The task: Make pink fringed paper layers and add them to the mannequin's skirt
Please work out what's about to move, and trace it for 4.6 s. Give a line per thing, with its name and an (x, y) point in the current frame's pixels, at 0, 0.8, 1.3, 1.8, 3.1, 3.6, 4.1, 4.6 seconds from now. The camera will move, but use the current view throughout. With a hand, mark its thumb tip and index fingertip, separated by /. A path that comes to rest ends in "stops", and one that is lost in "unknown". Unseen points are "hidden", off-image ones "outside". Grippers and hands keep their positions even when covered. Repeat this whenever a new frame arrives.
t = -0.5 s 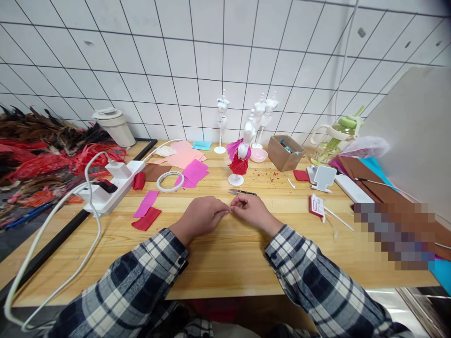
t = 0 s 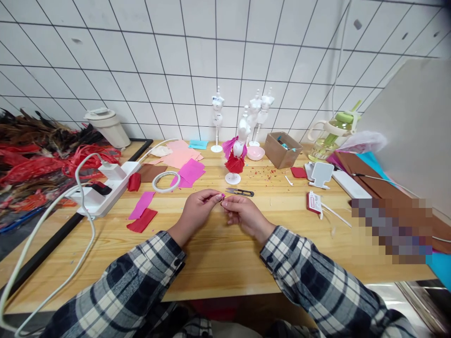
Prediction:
pleated pink paper piece: (223, 197) (225, 212) (222, 202) (213, 212) (216, 208) (213, 205) (215, 208) (222, 209)
left hand: (222, 196)/(223, 198) (222, 213)/(220, 215) (224, 203)/(223, 206) (226, 201)/(225, 201) (225, 203)/(222, 208) (219, 206)/(220, 206) (217, 192)/(222, 198) (223, 203)/(222, 201)
right hand: (221, 204)/(223, 205) (227, 211)/(225, 213) (225, 204)/(226, 206) (223, 201)/(229, 204) (230, 201)/(228, 201) (227, 204)/(223, 189) (225, 203)/(227, 202) (227, 201)/(226, 194)

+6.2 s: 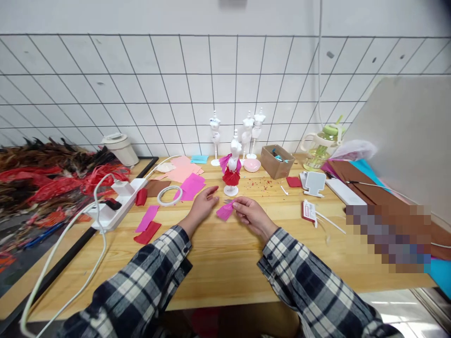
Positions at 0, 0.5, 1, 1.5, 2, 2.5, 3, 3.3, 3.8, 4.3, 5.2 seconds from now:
pleated pink paper piece: (225, 212) (226, 186) (224, 175) (225, 174) (227, 176) (228, 176) (230, 176) (231, 177) (236, 176) (231, 174) (231, 172)
left hand: (222, 198)/(220, 189) (231, 193)/(233, 193) (229, 198)/(232, 200) (228, 199)/(232, 201) (229, 199)/(232, 202) (229, 199)/(231, 204) (230, 199)/(232, 204) (230, 199)/(232, 203) (231, 200)/(233, 206) (233, 201)/(233, 207) (224, 194)/(226, 199)
right hand: (232, 205)/(233, 204) (236, 183)/(237, 182) (231, 169)/(233, 169) (234, 168)/(237, 166) (237, 167)/(245, 167) (239, 167)/(239, 167) (240, 165)/(241, 166) (238, 166)/(244, 162) (240, 164)/(243, 162) (239, 163)/(235, 162) (245, 193)/(243, 182)

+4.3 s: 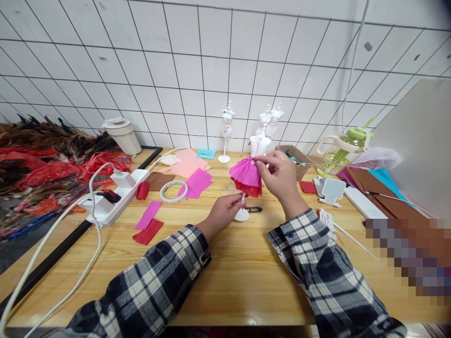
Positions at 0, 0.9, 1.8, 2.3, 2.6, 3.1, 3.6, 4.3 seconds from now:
small white mannequin with red and pink skirt: (252, 168) (242, 167) (235, 162) stops
pleated pink paper piece: (251, 175) (248, 172) (244, 167) stops
pink crepe paper sheet: hidden hidden (200, 180) (200, 180) (198, 182) (207, 206) (212, 225) (231, 211)
black thread snips: (253, 209) (253, 209) (248, 204) (274, 183) (276, 185) (255, 200) stops
left hand: (245, 203)/(244, 210) (234, 194)/(236, 200) (235, 187)/(234, 185) (189, 189)/(191, 188) (191, 183)/(190, 184) (204, 196)/(204, 198) (217, 210)/(210, 216) (234, 237)/(236, 222)
right hand: (258, 163)/(252, 161) (260, 196)/(258, 183) (257, 205)/(256, 206) (277, 186)/(275, 188) (279, 185)/(275, 191) (264, 199)/(263, 200) (225, 229)/(213, 226) (234, 222)/(231, 222)

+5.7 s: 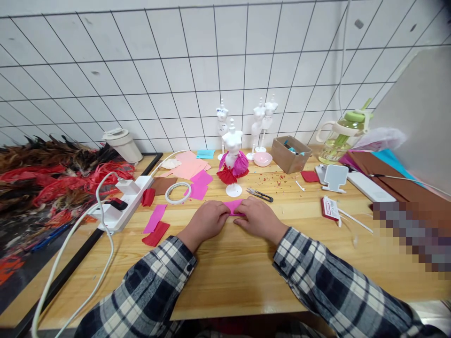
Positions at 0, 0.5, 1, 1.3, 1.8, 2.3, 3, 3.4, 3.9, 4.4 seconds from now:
pink crepe paper sheet: (234, 207) (233, 210) (233, 212) (235, 211) (235, 211) (233, 214) (232, 214) (235, 214) (234, 216) (227, 206)
left hand: (227, 214)/(229, 216) (228, 211)/(230, 212) (228, 211)/(230, 209) (233, 217)/(233, 218) (231, 214)/(231, 216) (230, 215)/(229, 217) (228, 213)/(225, 212) (228, 214)/(229, 212) (226, 214)/(227, 214) (236, 206)/(237, 211)
right hand: (235, 220)/(237, 216) (238, 213)/(235, 215) (240, 213)/(235, 209) (239, 213)/(234, 209) (236, 220)/(235, 214) (238, 215)/(237, 219) (238, 214)/(239, 215) (239, 214)/(240, 208) (242, 215)/(241, 216) (236, 209)/(238, 208)

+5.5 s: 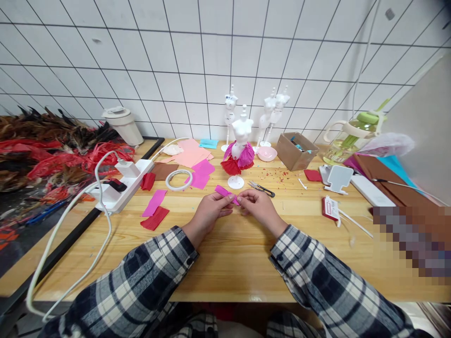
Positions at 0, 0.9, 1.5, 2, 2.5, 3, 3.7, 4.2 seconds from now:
pink crepe paper sheet: (226, 194) (222, 191) (226, 195) (229, 192) (228, 193) (221, 187) stops
black thread snips: (262, 190) (262, 190) (262, 190) (262, 190) (262, 190) (257, 190) (239, 196) (237, 200)
left hand: (236, 196)/(234, 200) (233, 194)/(233, 198) (238, 201)/(235, 206) (238, 200)/(234, 202) (237, 200)/(234, 202) (230, 193)/(228, 195) stops
right hand: (235, 199)/(236, 201) (238, 200)/(238, 196) (235, 204)/(240, 206) (237, 201)/(240, 204) (240, 198)/(240, 199) (258, 194)/(258, 188) (235, 203)/(235, 205) (237, 196)/(234, 209)

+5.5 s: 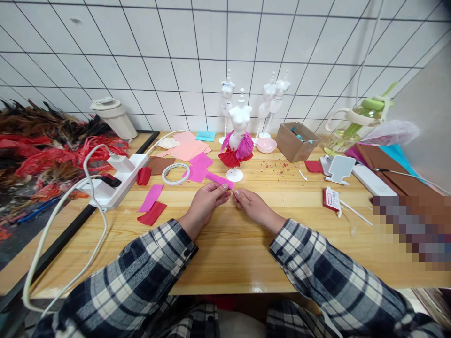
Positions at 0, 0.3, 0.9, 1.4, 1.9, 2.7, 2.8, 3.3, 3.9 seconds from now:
black thread snips: (235, 194) (235, 194) (235, 198) (233, 196) (234, 197) (237, 205) stops

